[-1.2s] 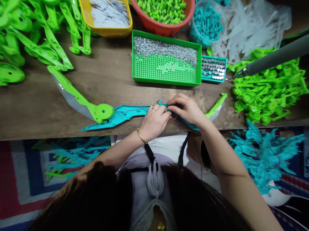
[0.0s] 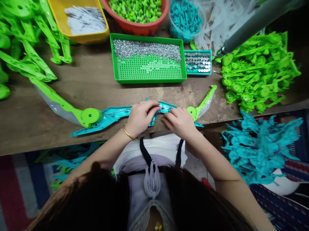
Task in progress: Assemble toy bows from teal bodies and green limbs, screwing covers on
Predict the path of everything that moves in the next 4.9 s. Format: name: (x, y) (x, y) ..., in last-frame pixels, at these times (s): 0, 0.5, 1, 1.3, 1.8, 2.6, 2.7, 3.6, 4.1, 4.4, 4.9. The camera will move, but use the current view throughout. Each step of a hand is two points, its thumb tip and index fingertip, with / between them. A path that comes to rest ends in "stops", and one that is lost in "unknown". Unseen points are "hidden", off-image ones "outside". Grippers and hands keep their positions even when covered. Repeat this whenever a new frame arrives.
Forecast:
right hand: (163, 118)/(167, 118) (164, 108)/(165, 110) (164, 108)/(164, 107) (163, 112)/(165, 110) (162, 111)/(163, 109) (162, 109)/(163, 108) (162, 107)/(164, 107) (165, 107)/(166, 107) (165, 104)/(165, 105) (165, 105)/(163, 104) (163, 101)/(164, 102)

